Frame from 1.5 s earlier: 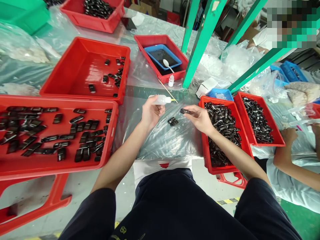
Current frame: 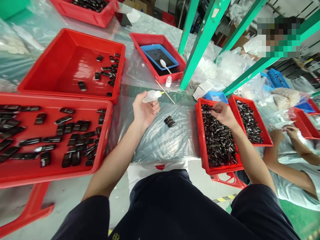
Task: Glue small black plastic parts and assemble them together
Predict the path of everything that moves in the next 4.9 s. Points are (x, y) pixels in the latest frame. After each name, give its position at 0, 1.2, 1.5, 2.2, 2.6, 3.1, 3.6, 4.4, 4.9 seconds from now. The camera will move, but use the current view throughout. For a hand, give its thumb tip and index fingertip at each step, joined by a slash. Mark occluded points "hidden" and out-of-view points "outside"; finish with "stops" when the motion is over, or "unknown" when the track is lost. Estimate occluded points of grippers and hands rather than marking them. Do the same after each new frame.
clear glue bottle with yellow nozzle: (151, 96) (158, 101) (160, 102) (168, 109) (168, 110) stops
small black plastic part: hidden (187, 131) (190, 125) (191, 119) (188, 121) (189, 123) (189, 123) (189, 122) (193, 119)
left hand: (147, 86)/(154, 96) (154, 90)/(161, 99) (158, 92)/(162, 102) (171, 106)/(168, 109) (173, 108)/(169, 110) (174, 111)/(169, 111) stops

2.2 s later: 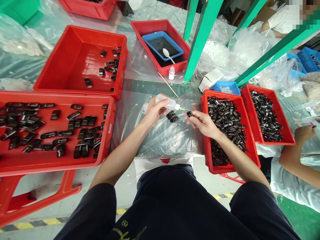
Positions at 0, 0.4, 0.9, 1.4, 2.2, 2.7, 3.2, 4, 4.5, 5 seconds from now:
clear glue bottle with yellow nozzle: (168, 103) (168, 104) (169, 106) (169, 107) (169, 106) (170, 106) (170, 105) (169, 105) (163, 99) (155, 93)
small black plastic part: (190, 114) (188, 116) (187, 118) (187, 119) (188, 117) (192, 114) (193, 114) (194, 114) (193, 113) (173, 115)
left hand: (170, 99)/(169, 103) (172, 102)/(169, 104) (174, 105)/(169, 105) (175, 106)/(171, 107) (175, 106)/(171, 106) (174, 105)/(171, 104) (174, 104)/(171, 105) (173, 104)/(170, 105) (163, 95)/(163, 99) (149, 84)/(155, 93)
right hand: (189, 117)/(185, 119) (187, 120)/(184, 122) (187, 121)/(186, 125) (188, 122)/(186, 126) (190, 120)/(184, 122) (190, 118)/(185, 111) (190, 119)/(185, 111) (191, 118)/(187, 111) (189, 117)/(188, 111) (175, 116)/(172, 114)

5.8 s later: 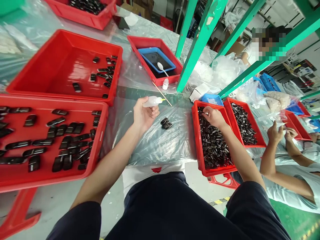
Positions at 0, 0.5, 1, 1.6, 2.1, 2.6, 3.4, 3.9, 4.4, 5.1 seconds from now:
clear glue bottle with yellow nozzle: (153, 101) (157, 101) (156, 102) (155, 102) (155, 103) (156, 103) (164, 110) (166, 113) (168, 115) (168, 115)
small black plastic part: hidden hidden (208, 120) (204, 116) (178, 130) (179, 131) (186, 123) (188, 122) (186, 124) (186, 125)
left hand: (148, 93)/(155, 100) (152, 95)/(157, 102) (153, 96)/(156, 103) (152, 96)/(156, 102) (151, 93)/(157, 103) (152, 94)/(157, 103) (165, 105)/(163, 108) (169, 110)/(166, 112) (172, 114)/(168, 114) (172, 115)/(168, 115)
right hand: (202, 114)/(202, 112) (204, 118)/(205, 117) (204, 120)/(205, 118) (200, 117)/(200, 117) (175, 132)/(174, 133) (177, 130)/(180, 133) (185, 125)/(186, 123) (189, 125)/(187, 122) (187, 127)/(185, 125) (187, 128)/(185, 126)

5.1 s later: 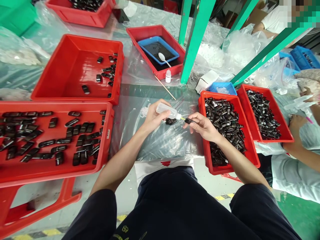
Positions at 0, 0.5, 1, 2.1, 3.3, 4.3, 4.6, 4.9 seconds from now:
clear glue bottle with yellow nozzle: (169, 111) (169, 111) (169, 110) (169, 110) (152, 97) stops
small black plastic part: (189, 121) (190, 119) (192, 118) (193, 118) (166, 116) hidden hidden hidden
small black plastic part: hidden hidden hidden hidden hidden (197, 109) (195, 112) (192, 117)
left hand: (173, 111)/(169, 110) (173, 109)/(169, 109) (173, 109)/(169, 109) (172, 109)/(169, 109) (145, 88)/(153, 96) stops
right hand: (190, 124)/(189, 121) (193, 119)/(189, 119) (190, 123)/(191, 117) (190, 123)/(190, 118) (216, 102)/(216, 102) (195, 114)/(191, 115) (191, 119)/(188, 117) (190, 114)/(187, 120)

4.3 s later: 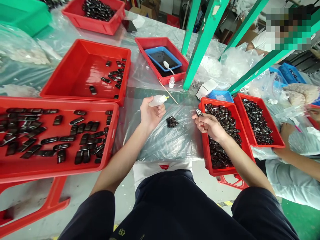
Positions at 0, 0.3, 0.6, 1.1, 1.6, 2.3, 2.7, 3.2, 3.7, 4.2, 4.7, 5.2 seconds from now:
clear glue bottle with yellow nozzle: (158, 101) (158, 101) (158, 101) (161, 103) (162, 103) (171, 110) stops
small black plastic part: (199, 113) (197, 116) (195, 119) (190, 127) (188, 124) (193, 119) (192, 119) (191, 120) (192, 120) stops
left hand: (153, 91)/(159, 100) (154, 92)/(160, 100) (154, 92)/(160, 100) (157, 94)/(163, 102) (158, 94)/(163, 102) (172, 109)/(171, 110) (173, 110)/(171, 110) stops
right hand: (198, 117)/(194, 119) (194, 121)/(191, 120) (193, 117)/(190, 123) (186, 126)/(188, 131) (185, 128)/(184, 124) (193, 122)/(191, 120) (192, 123)/(189, 121) (191, 124)/(188, 121) (192, 124)/(188, 121) (194, 122)/(189, 118) stops

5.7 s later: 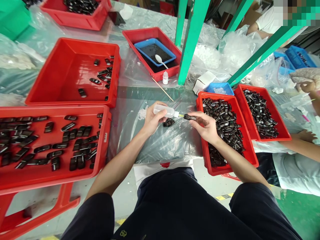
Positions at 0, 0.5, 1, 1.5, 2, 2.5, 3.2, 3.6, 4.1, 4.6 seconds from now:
clear glue bottle with yellow nozzle: (166, 111) (155, 102) (147, 98) (147, 97) (146, 97) (149, 98) (150, 99) (158, 105) (163, 109) (164, 110)
small black plastic part: (189, 117) (182, 119) (166, 118) (163, 118) (163, 118) (163, 118) (163, 118) hidden hidden hidden
small black plastic part: hidden hidden hidden hidden hidden (185, 118) (180, 123) (187, 118) stops
left hand: (169, 110)/(166, 110) (154, 99)/(155, 102) (143, 92)/(150, 97) (141, 88)/(146, 96) (140, 88)/(147, 96) (143, 89)/(149, 97) (144, 89)/(150, 98) (157, 97)/(159, 104) (164, 107)/(163, 108) (165, 109)/(164, 109)
right hand: (188, 121)/(186, 115) (181, 122)/(179, 117) (167, 118)/(164, 117) (211, 100)/(209, 100) (210, 105)/(211, 105) (186, 118)/(184, 119) (176, 124)/(180, 122) (186, 119)/(182, 116) (190, 118)/(185, 114) (190, 119)/(185, 115)

